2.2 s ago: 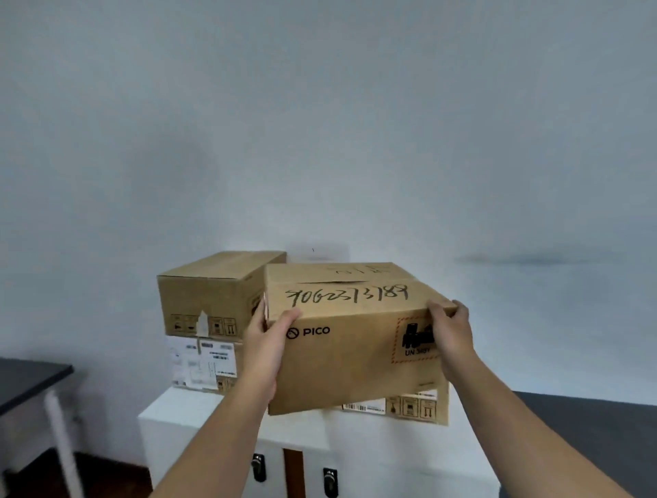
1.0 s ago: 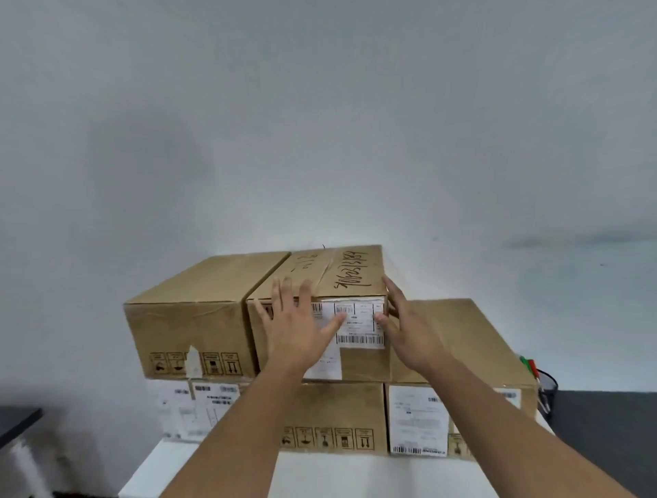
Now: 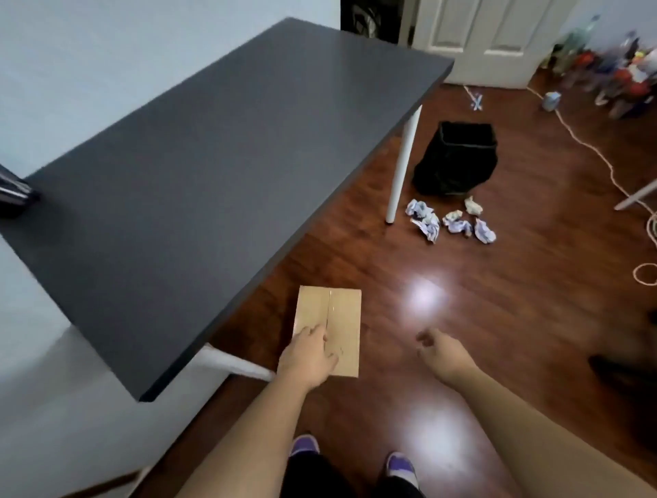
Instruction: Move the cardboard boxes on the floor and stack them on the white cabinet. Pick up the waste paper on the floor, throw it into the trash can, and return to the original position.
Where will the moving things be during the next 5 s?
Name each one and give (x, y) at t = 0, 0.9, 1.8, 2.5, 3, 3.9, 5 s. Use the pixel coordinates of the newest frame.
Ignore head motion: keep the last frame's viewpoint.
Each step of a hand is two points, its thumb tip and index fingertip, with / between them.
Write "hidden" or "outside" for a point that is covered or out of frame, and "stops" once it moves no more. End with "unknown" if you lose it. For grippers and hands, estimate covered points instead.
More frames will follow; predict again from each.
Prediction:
plain taped cardboard box: (328, 329) (344, 327) hidden hidden hidden hidden hidden
left hand: (336, 353)/(329, 336) (320, 351)/(308, 346) unknown
right hand: (417, 348)/(418, 342) (365, 352)/(374, 354) unknown

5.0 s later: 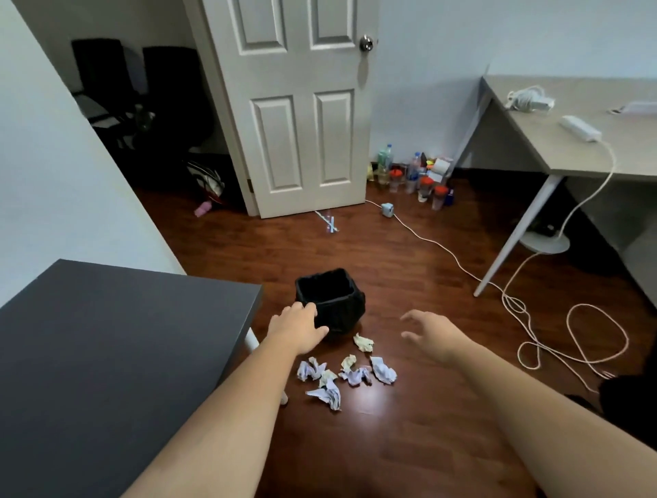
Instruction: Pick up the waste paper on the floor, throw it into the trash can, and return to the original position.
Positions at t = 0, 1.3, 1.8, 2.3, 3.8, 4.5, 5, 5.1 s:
twisted white crumpled paper: (310, 369) (310, 369) (310, 369) (310, 369) (319, 364) (271, 302) (324, 288) (324, 288)
white crumpled paper: (326, 394) (326, 378) (318, 297) hidden hidden hidden hidden hidden
white crumpled paper: (358, 377) (353, 369) (323, 283) (330, 292) hidden hidden hidden hidden
small yellowish paper ball: (349, 362) (349, 362) (349, 362) (347, 364) (335, 292) (335, 292) hidden hidden
pale yellow crumpled paper: (363, 343) (363, 343) (363, 343) (363, 343) (358, 338) (366, 262) hidden hidden
left hand: (327, 324)/(315, 310) (319, 381)/(322, 378) (327, 292)/(315, 275) (333, 358)/(326, 356) (329, 364)/(320, 346) (290, 312)/(284, 310) (331, 305)/(320, 294) (329, 308)/(320, 300)
right hand: (402, 334)/(401, 321) (346, 365)/(339, 367) (334, 292)/(325, 283) (348, 355)/(341, 350) (359, 345)/(357, 338) (362, 272)/(359, 264) (350, 299)/(347, 300) (355, 331)/(352, 332)

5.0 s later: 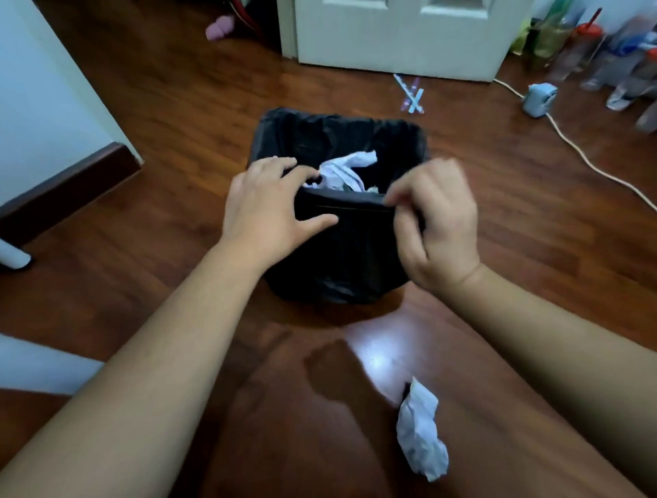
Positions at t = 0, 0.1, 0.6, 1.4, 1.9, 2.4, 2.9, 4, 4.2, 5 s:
trash can with black liner: (339, 207) (346, 210) (346, 210) (347, 209) (346, 192) (328, 383) hidden hidden hidden hidden
oblong white crumpled paper: (422, 431) (422, 431) (429, 443) (369, 184) stops
left hand: (335, 211)/(315, 164) (327, 218)/(311, 187) (312, 204)/(306, 186) (306, 205)/(307, 193) (302, 222)/(302, 209) unknown
right hand: (408, 199)/(392, 201) (381, 322)/(371, 319) (405, 404)/(396, 400) (386, 177)/(390, 143) (383, 210)/(395, 210) unknown

